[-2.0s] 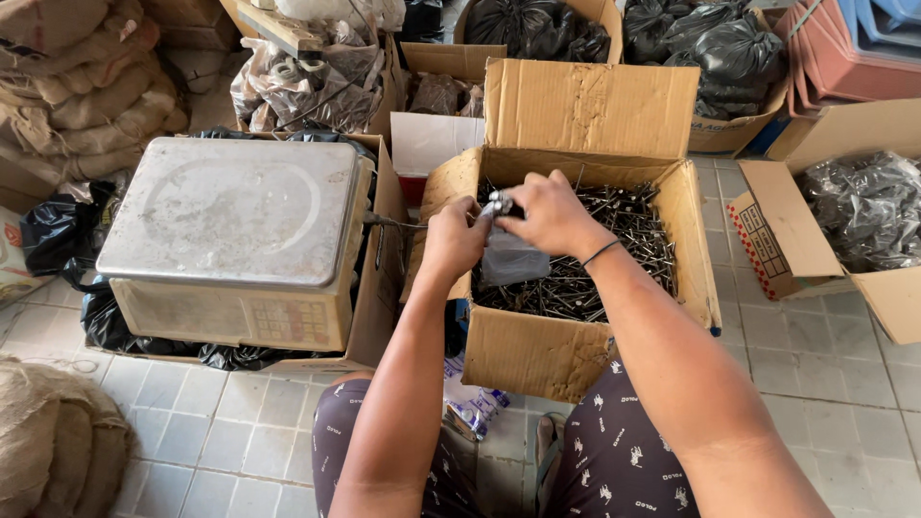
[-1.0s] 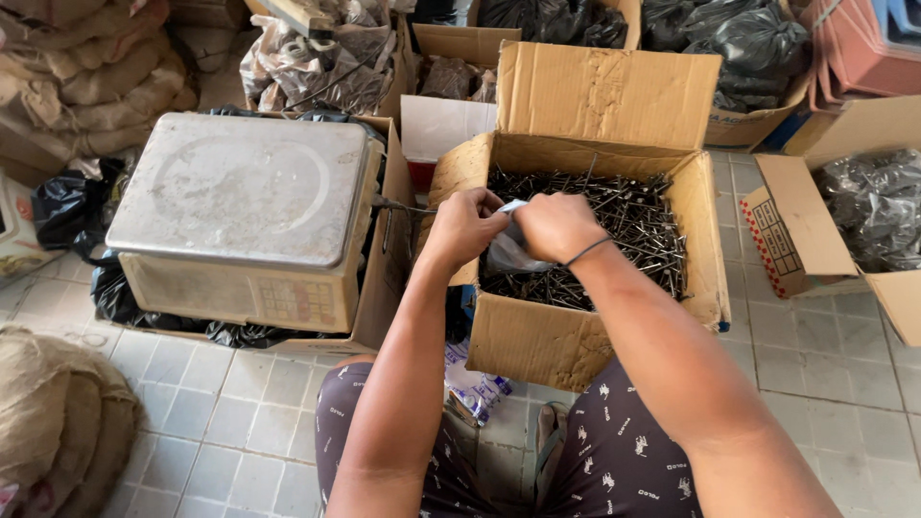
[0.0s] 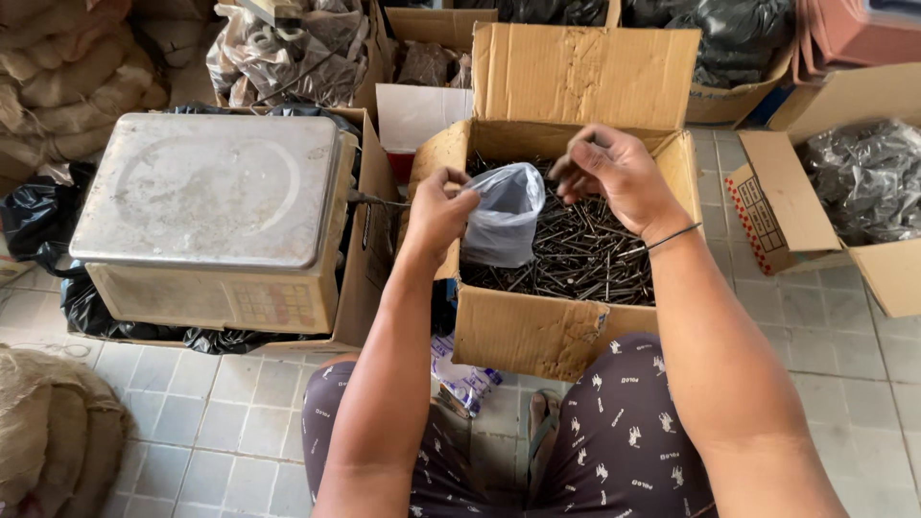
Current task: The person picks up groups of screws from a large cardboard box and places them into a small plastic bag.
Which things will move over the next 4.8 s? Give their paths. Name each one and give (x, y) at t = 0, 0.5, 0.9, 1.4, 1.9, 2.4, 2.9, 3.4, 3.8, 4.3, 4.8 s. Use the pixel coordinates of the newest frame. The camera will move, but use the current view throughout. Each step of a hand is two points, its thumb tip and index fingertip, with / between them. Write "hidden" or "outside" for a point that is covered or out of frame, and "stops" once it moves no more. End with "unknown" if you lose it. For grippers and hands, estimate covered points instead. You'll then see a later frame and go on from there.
small clear plastic bag: (502, 216) (487, 214) (484, 212) (518, 217) (509, 230) (523, 225) (533, 234) (518, 233) (529, 229) (533, 247) (542, 260)
left hand: (472, 199)/(474, 187) (454, 206)/(454, 189) (449, 197)/(451, 190) (494, 177)/(501, 188) (473, 201)/(473, 212) (511, 207)/(506, 207) (509, 219)/(511, 229) (488, 196)/(495, 207) (506, 238)/(507, 224) (527, 234)/(515, 231) (520, 259)/(521, 252)
right hand: (570, 143)/(569, 156) (556, 227)/(538, 200) (553, 225)/(541, 205) (578, 140)/(569, 182) (537, 212)/(542, 197) (538, 188)/(534, 192) (544, 202)/(542, 202) (537, 216)/(540, 212) (549, 221)/(541, 206) (549, 225)/(553, 226) (544, 211)/(548, 197)

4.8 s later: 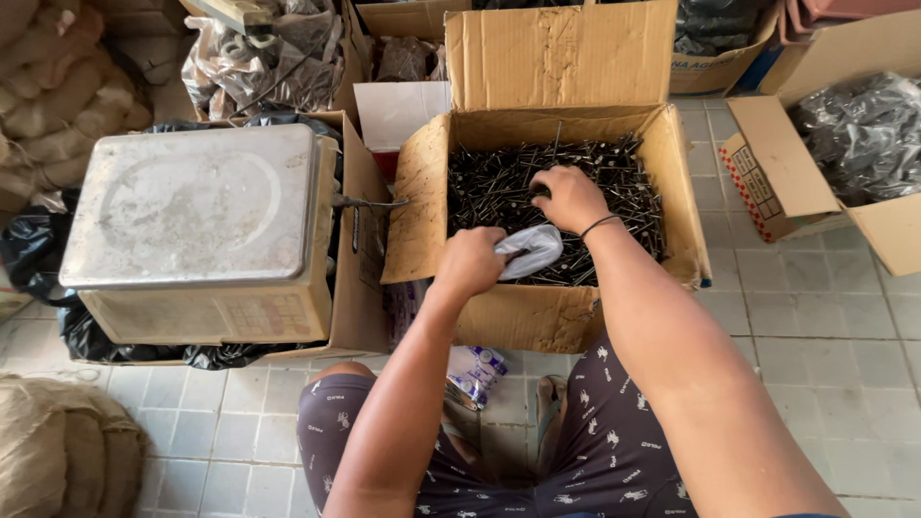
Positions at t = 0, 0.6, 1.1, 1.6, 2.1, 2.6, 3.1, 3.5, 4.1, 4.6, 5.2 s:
small clear plastic bag: (530, 252) (519, 248) (519, 254) (517, 268) stops
bunch of dark screws: hidden hidden hidden (542, 196) (565, 172) (534, 145) (533, 151) (546, 133) (523, 142) (515, 151) (495, 205)
left hand: (506, 252)/(508, 245) (491, 249)/(490, 242) (500, 254)/(498, 242) (513, 223)/(501, 217) (494, 189)/(491, 192) (529, 198)/(524, 157) (536, 206)/(527, 152) (519, 187)/(529, 194) (501, 168)/(509, 183) (486, 175)/(482, 164) (487, 160)/(500, 155)
right hand: (529, 200)/(534, 186) (537, 196)/(529, 195) (530, 196)/(525, 194) (563, 202)/(565, 207) (558, 174)/(555, 179) (533, 154)/(529, 150) (529, 141)/(523, 157) (545, 113)/(535, 130) (521, 124)/(516, 137) (505, 133)/(502, 157) (457, 210)/(465, 206)

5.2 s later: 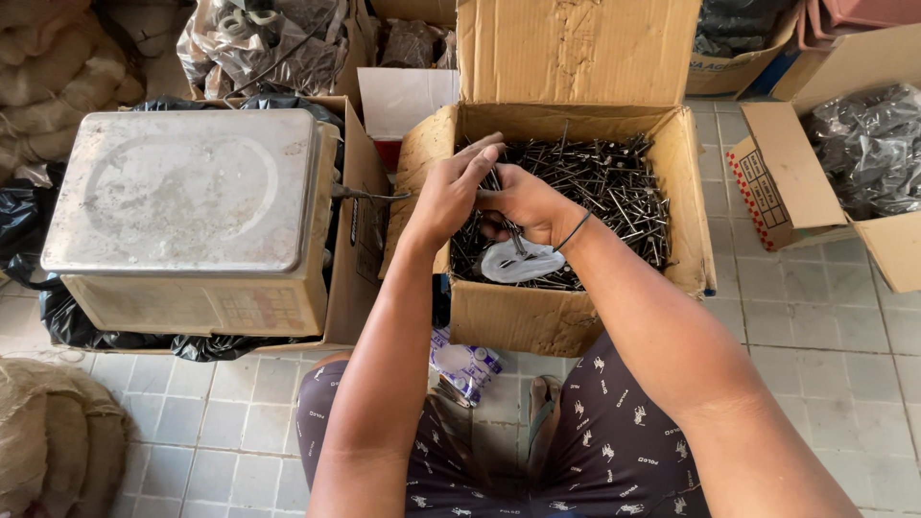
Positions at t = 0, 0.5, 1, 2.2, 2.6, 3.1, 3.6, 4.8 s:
small clear plastic bag: (521, 260) (521, 260) (521, 260) (495, 246) (491, 250) (489, 249) (486, 246) (472, 246)
bunch of dark screws: (499, 194) (478, 162) (517, 165) (490, 198) (487, 213) (506, 182) (506, 184) (495, 211)
left hand: (493, 149)/(507, 143) (418, 159)/(461, 154) (495, 173)/(478, 169) (492, 213)/(475, 200) (491, 206)/(480, 195) (499, 202)/(486, 189) (486, 196)/(476, 181) (479, 201)/(469, 182)
right hand: (460, 198)/(469, 194) (476, 115)/(486, 138) (496, 150)/(501, 147) (480, 205)/(479, 197) (497, 214)/(489, 208) (496, 184)/(508, 172) (488, 184)/(491, 180) (493, 227)/(491, 195)

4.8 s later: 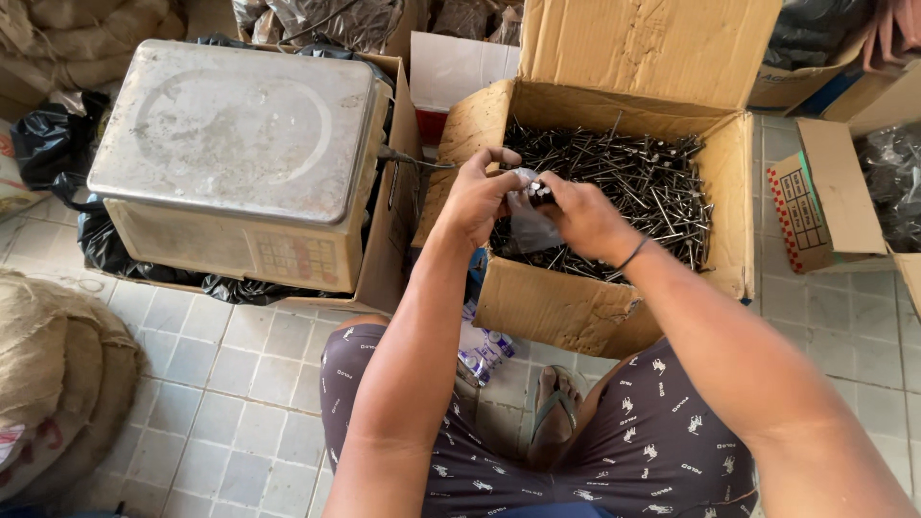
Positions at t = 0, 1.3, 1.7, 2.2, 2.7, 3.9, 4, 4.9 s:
small clear plastic bag: (528, 220) (543, 217) (545, 205) (547, 202) (550, 197) (552, 185) (557, 177) (550, 211)
left hand: (524, 180)/(516, 159) (528, 182)/(526, 165) (520, 189)/(524, 181) (524, 186)/(519, 178) (526, 179)/(521, 174) (529, 172)/(531, 172) (532, 177)/(538, 178) (528, 172)/(532, 187)
right hand: (533, 208)/(536, 176) (541, 198)/(591, 175) (560, 189)/(563, 188) (563, 184)/(572, 174) (538, 234)/(551, 198) (566, 163)/(566, 162) (577, 153)/(578, 144) (566, 198)/(572, 193)

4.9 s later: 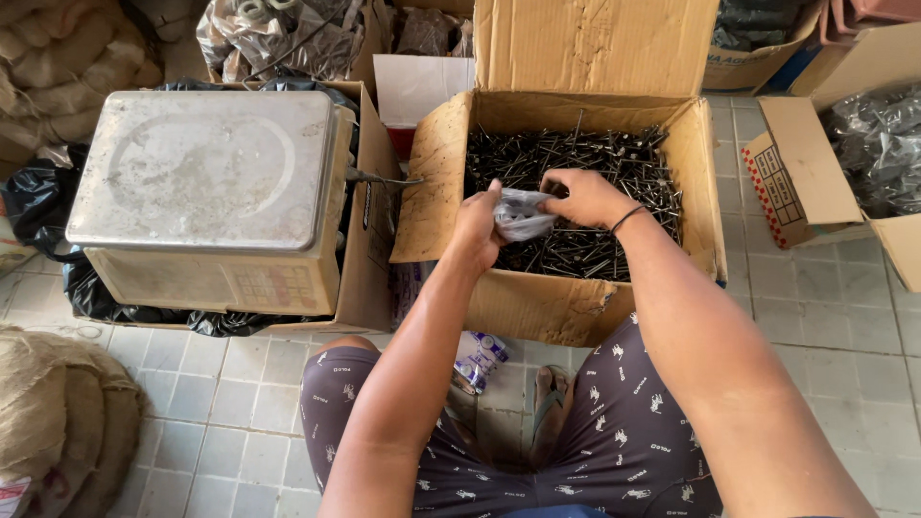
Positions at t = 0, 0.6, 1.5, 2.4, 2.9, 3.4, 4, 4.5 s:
bunch of dark screws: hidden hidden hidden hidden hidden (585, 181) (606, 127) (521, 126)
left hand: (497, 179)/(504, 193) (510, 214)/(506, 209) (497, 190)/(501, 204) (491, 218)/(494, 224) (491, 217)/(492, 225) (493, 217)/(496, 223) (511, 219)/(515, 178) (512, 169)/(531, 174)
right hand: (537, 201)/(542, 195) (566, 205)/(564, 206) (527, 236)/(521, 207) (581, 216)/(568, 197) (577, 212)/(577, 197) (577, 183)/(579, 180) (606, 113)/(605, 110) (513, 132)/(506, 133)

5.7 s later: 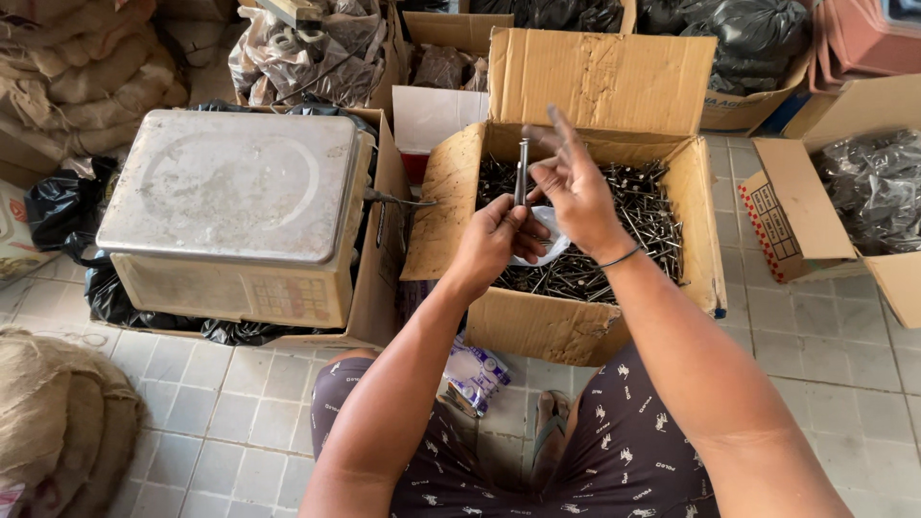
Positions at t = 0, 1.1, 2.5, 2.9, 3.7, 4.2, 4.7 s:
small clear plastic bag: (543, 239) (518, 250) (529, 238) stops
bunch of dark screws: (521, 180) (501, 222) hidden hidden hidden hidden hidden
bunch of dark screws: hidden hidden hidden hidden hidden (584, 233) (617, 171)
left hand: (524, 206)/(535, 218) (496, 220)/(500, 227) (505, 233)/(500, 230) (503, 237)/(494, 219) (507, 238)/(499, 220) (506, 237)/(501, 223) (515, 222)/(496, 213)
right hand: (533, 164)/(550, 105) (509, 219)/(515, 225) (531, 243)/(536, 237) (531, 221)/(536, 221) (591, 248)/(588, 239) (591, 244)/(588, 239) (621, 183)/(619, 177)

